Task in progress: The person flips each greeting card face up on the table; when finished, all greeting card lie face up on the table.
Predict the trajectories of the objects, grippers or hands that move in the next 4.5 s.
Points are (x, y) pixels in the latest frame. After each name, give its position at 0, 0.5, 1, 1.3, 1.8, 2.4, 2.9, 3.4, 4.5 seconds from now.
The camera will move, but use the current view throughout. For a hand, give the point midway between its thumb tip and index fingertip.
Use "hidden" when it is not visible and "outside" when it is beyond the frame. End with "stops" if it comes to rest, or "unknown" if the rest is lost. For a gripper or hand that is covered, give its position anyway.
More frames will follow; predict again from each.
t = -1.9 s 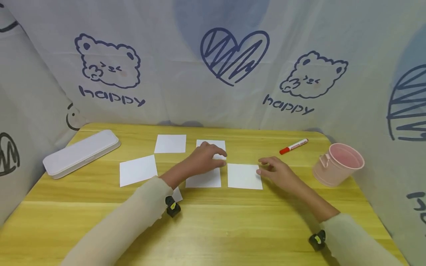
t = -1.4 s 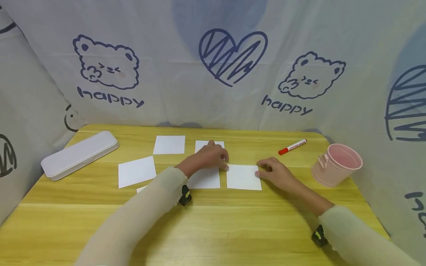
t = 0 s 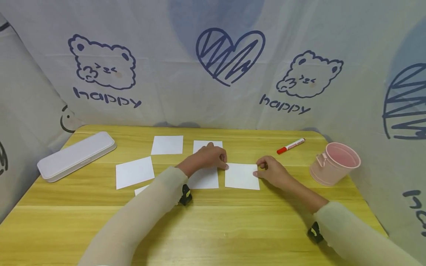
birthday greeting card with bold red characters: (242, 177) (245, 172) (234, 167) (228, 168) (229, 161) (239, 160) (233, 176) (241, 170) (254, 160)
left hand: (224, 165) (228, 157) (218, 149) (214, 148) (223, 152) (231, 160) (227, 151) (226, 155) (238, 148)
right hand: (251, 167) (256, 162) (250, 158) (245, 158) (245, 160) (251, 151) (242, 154) (248, 151) (261, 149)

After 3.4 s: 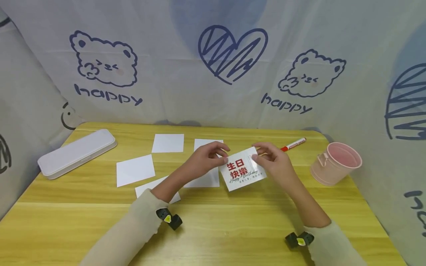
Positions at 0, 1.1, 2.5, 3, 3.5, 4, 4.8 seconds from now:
birthday greeting card with bold red characters: (242, 168) (254, 160) stops
white greeting card with red calligraphy: (206, 145) (206, 145) (206, 145) (210, 149) (209, 148) (209, 143) (224, 157)
left hand: (227, 154) (239, 147) (198, 137) (194, 140) (196, 139) (196, 134) (203, 142)
right hand: (249, 150) (262, 148) (224, 140) (219, 142) (219, 141) (220, 136) (232, 151)

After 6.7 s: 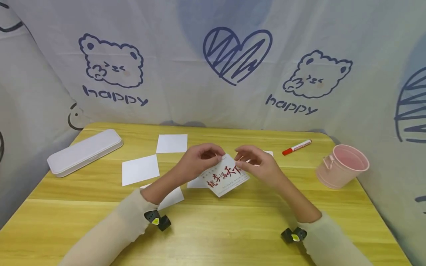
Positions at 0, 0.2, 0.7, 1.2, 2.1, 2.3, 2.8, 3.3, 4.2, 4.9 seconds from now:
white greeting card with red calligraphy: (225, 175) (226, 180) (238, 165) (238, 171) (266, 190) stops
white greeting card with red calligraphy: (198, 182) (198, 182) (198, 182) (198, 182) (198, 182) (198, 182) (198, 182) (198, 182) (206, 176) (205, 174)
left hand: (220, 155) (223, 159) (218, 154) (219, 160) (247, 174) (246, 173) (245, 171) (215, 160) (191, 162) (191, 162)
right hand: (235, 156) (231, 158) (248, 148) (247, 155) (272, 176) (271, 175) (271, 173) (247, 159) (216, 164) (217, 164)

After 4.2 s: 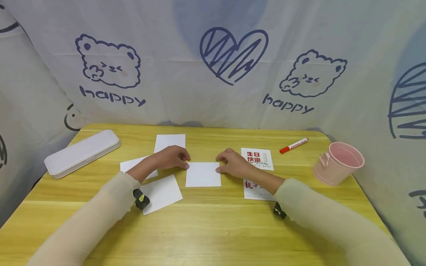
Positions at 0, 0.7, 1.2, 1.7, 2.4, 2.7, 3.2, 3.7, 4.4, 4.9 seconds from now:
white greeting card with red calligraphy: (203, 174) (202, 173) (204, 167) (212, 163) (219, 171) (229, 155) (224, 150) (218, 163) (223, 156) (223, 155)
left hand: (189, 162) (189, 161) (191, 154) (199, 148) (210, 152) (215, 157) (207, 149) (208, 152) (210, 142) (212, 142)
right hand: (214, 164) (214, 164) (218, 156) (229, 156) (237, 163) (244, 148) (243, 146) (233, 149) (233, 144) (233, 146)

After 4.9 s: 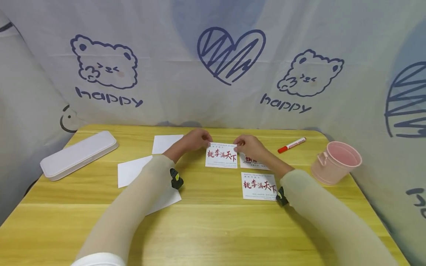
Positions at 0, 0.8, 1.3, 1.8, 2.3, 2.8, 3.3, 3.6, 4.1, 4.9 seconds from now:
white greeting card with red calligraphy: (166, 143) (166, 143) (166, 143) (167, 144) (167, 144) (166, 145) (167, 145) (166, 145) (166, 143) (181, 151)
left hand: (210, 143) (202, 140) (168, 135) (158, 136) (159, 137) (159, 138) (159, 139) (159, 138) (157, 134) (168, 137)
right hand: (232, 146) (227, 144) (192, 137) (180, 136) (180, 138) (180, 139) (181, 138) (181, 138) (181, 136) (200, 140)

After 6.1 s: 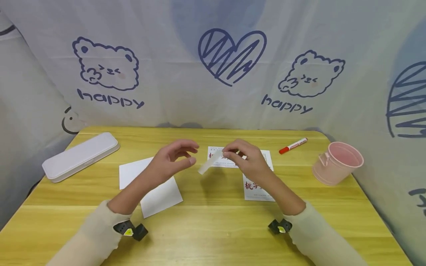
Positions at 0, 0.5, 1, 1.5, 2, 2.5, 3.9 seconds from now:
white greeting card with red calligraphy: (211, 162) (209, 167) (207, 186) (223, 171) (223, 185) (223, 184) (219, 187)
left hand: (196, 152) (201, 159) (205, 158) (203, 163) (206, 170) (208, 172) (145, 191)
right hand: (222, 153) (221, 152) (209, 161) (235, 155) (233, 171) (233, 172) (171, 179)

